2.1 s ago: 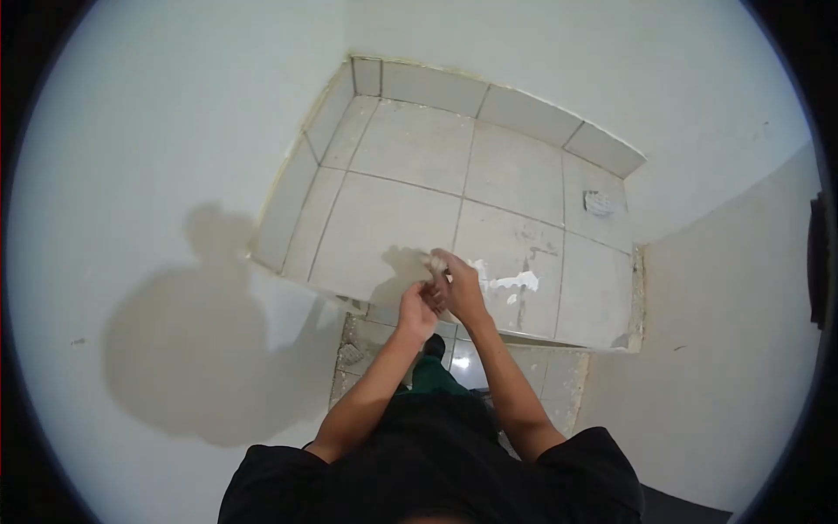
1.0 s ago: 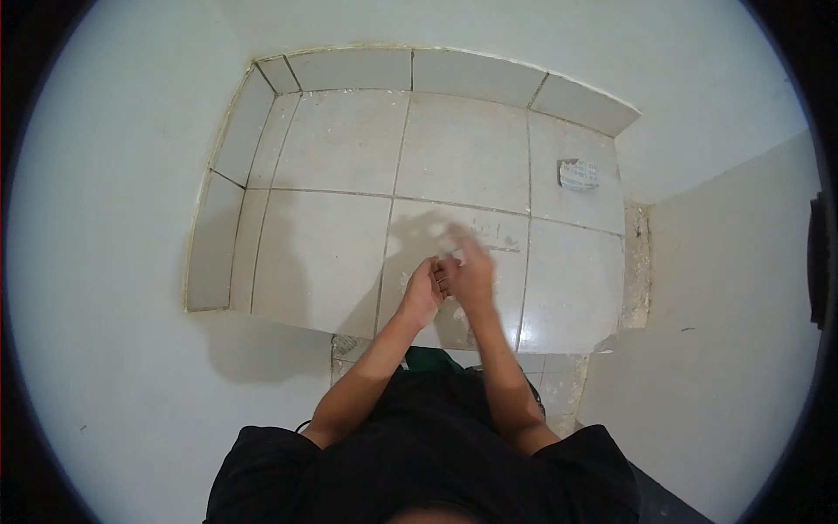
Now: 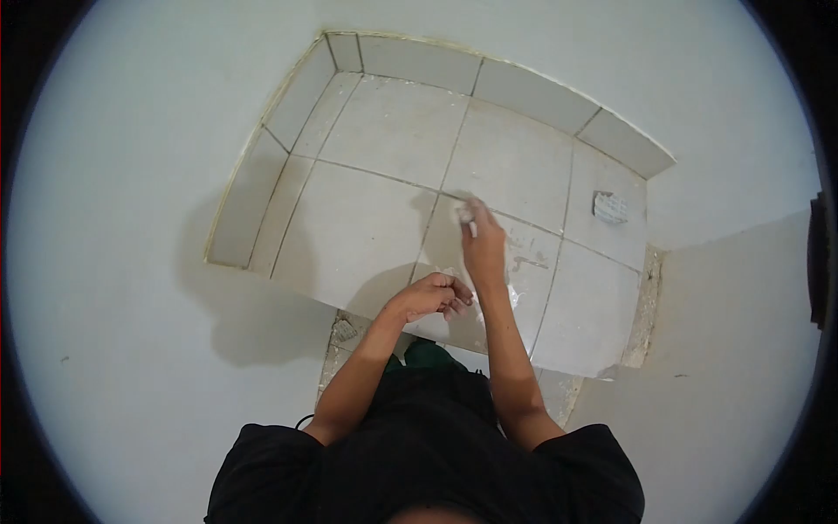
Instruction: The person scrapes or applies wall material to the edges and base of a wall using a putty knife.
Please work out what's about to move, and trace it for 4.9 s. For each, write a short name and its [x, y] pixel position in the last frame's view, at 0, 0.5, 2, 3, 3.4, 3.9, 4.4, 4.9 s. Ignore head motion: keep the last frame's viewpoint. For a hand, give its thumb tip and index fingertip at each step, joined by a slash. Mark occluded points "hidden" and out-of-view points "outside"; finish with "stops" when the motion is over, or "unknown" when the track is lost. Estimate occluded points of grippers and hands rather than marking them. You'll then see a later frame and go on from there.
putty knife with wooden handle: [465, 215] [373, 272] [334, 334] [322, 359] [331, 328] [383, 260] [386, 213] [344, 105]
left hand: [454, 302]/[466, 298] [423, 322]/[433, 324] [365, 388]/[376, 391] [353, 400]/[361, 406] [358, 397]/[367, 401] [381, 307]/[391, 312] [378, 241]/[391, 248] [334, 114]/[349, 117]
right hand: [463, 221]/[467, 197] [393, 274]/[383, 251] [338, 336]/[333, 314] [328, 370]/[321, 349] [340, 337]/[347, 325] [406, 276]/[392, 270] [390, 222]/[384, 224] [347, 104]/[352, 113]

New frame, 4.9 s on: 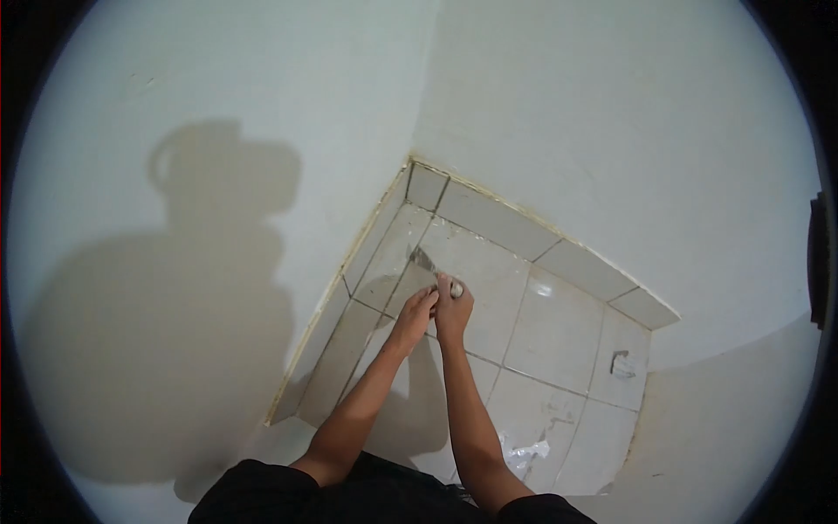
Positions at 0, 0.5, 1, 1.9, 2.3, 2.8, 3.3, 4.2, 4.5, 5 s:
putty knife with wooden handle: [436, 272] [448, 234] [455, 232] [425, 239] [429, 251] [404, 306] [421, 306] [400, 266] [446, 257] [448, 266]
left hand: [435, 292]/[441, 290] [427, 248]/[429, 246] [421, 245]/[428, 246] [416, 252]/[422, 253] [412, 262]/[420, 262] [396, 307]/[410, 315] [388, 312]/[408, 321] [385, 299]/[408, 306] [390, 298]/[413, 305] [402, 297]/[425, 306]
right hand: [443, 276]/[441, 283] [454, 233]/[448, 241] [461, 232]/[454, 240] [438, 238]/[437, 244] [440, 252]/[440, 256] [408, 318]/[410, 315] [425, 317]/[424, 315] [404, 254]/[408, 262] [457, 246]/[456, 256] [458, 258]/[460, 270]

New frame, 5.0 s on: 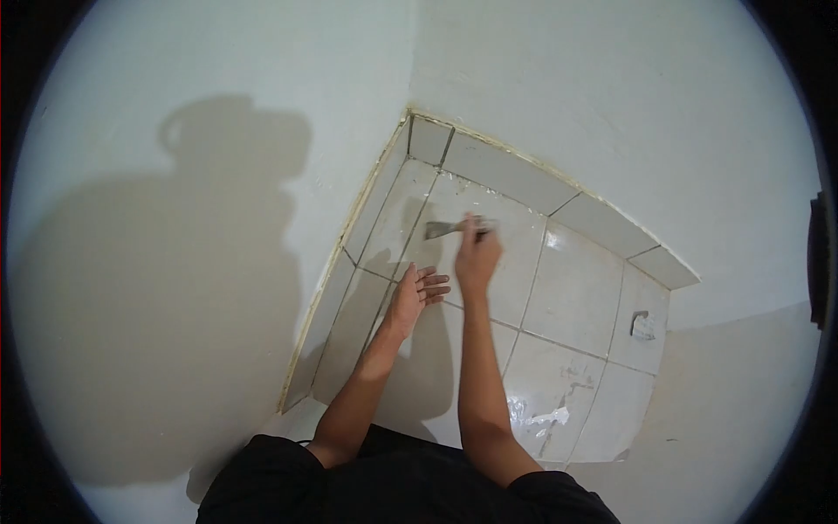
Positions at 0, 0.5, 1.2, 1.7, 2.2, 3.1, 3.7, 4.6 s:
putty knife with wooden handle: [458, 228] [444, 226] [472, 219] [479, 196] [430, 193] [419, 175] [417, 190] [415, 218]
left hand: [411, 264]/[436, 271] [419, 261]/[444, 269] [409, 246]/[435, 253] [412, 216]/[435, 225] [402, 239]/[426, 242] [382, 234]/[411, 238] [395, 237]/[419, 243] [410, 220]/[427, 222]
right hand: [469, 218]/[472, 231] [456, 215]/[458, 226] [478, 207]/[479, 217] [485, 186]/[486, 195] [439, 185]/[440, 195] [433, 163]/[431, 175] [434, 175]/[432, 185] [422, 224]/[427, 224]

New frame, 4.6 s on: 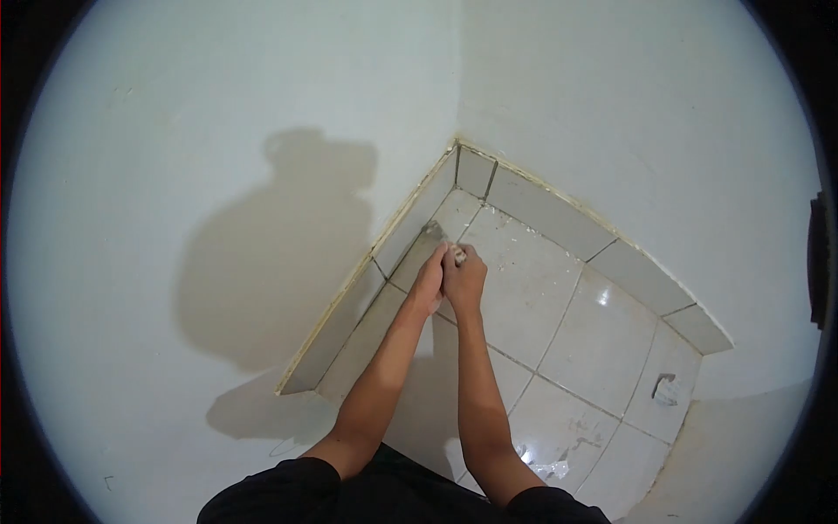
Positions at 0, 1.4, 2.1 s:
putty knife with wooden handle: [446, 242] [449, 212] [442, 221]
left hand: [442, 245]/[459, 249] [476, 208]/[475, 224] [471, 220]/[465, 235]
right hand: [450, 249]/[457, 250] [466, 207]/[468, 217] [458, 219]/[457, 232]

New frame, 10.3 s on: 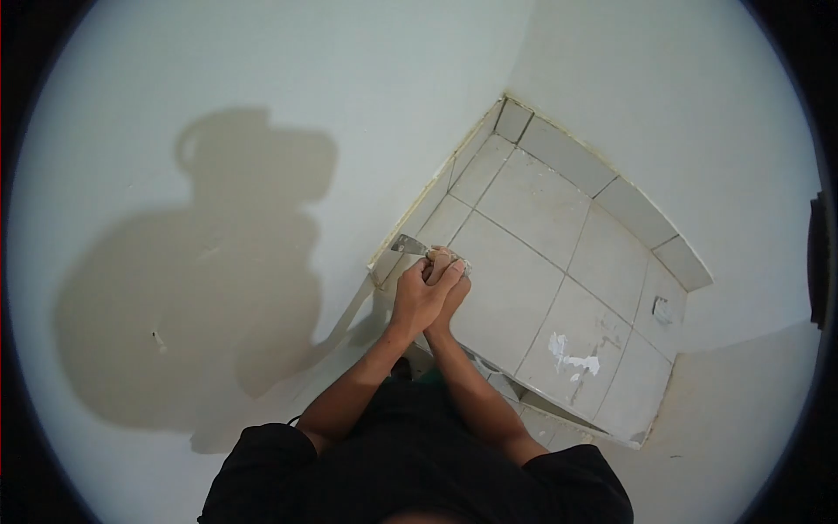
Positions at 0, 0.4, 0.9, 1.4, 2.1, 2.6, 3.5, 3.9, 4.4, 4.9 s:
putty knife with wooden handle: [428, 253] [453, 255] [509, 241] [522, 149] [529, 136] [519, 133] [524, 146] [528, 143] [566, 156] [555, 156]
left hand: [456, 265]/[444, 273] [477, 263]/[469, 269] [517, 239]/[519, 257] [538, 151]/[529, 157] [538, 143]/[534, 150] [522, 142]/[516, 150] [512, 149]/[509, 156] [507, 150]/[505, 157] [504, 155]/[505, 161] [518, 169]/[527, 185]
right hand: [439, 253]/[432, 265] [466, 256]/[459, 259] [516, 248]/[511, 249] [525, 156]/[521, 162] [541, 137]/[539, 147] [529, 133]/[526, 143] [536, 142]/[535, 150] [538, 138]/[538, 147] [557, 146]/[557, 158] [555, 148]/[558, 160]

